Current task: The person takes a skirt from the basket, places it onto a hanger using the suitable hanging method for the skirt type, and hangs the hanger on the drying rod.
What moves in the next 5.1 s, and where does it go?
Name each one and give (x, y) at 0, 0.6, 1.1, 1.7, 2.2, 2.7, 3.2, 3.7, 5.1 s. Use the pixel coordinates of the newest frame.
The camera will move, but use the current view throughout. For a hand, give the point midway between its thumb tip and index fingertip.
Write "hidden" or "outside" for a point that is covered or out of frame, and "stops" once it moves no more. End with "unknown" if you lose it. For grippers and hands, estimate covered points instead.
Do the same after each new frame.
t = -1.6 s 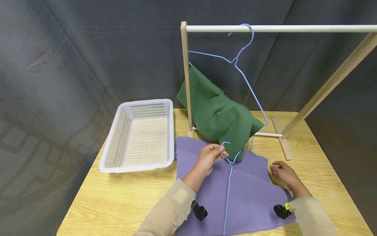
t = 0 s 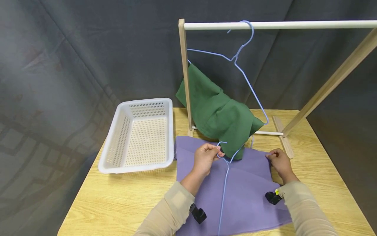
purple skirt: (234, 189) (236, 188) (241, 188) stops
right hand: (273, 156) (281, 152) (286, 149) (291, 148) (290, 152) (284, 156) (278, 164) (270, 172) (263, 190)

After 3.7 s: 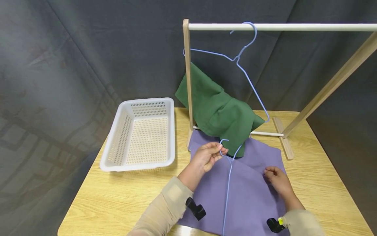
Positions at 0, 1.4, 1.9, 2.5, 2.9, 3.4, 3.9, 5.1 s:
blue wire hanger: (229, 177) (234, 175) (234, 175) (234, 175) (235, 175) (239, 177) (251, 175) (278, 171)
left hand: (224, 147) (226, 143) (226, 142) (226, 141) (227, 141) (230, 143) (224, 143) (204, 143)
right hand: (270, 172) (263, 190) (252, 197) (241, 201) (237, 203) (239, 207) (252, 203) (283, 199)

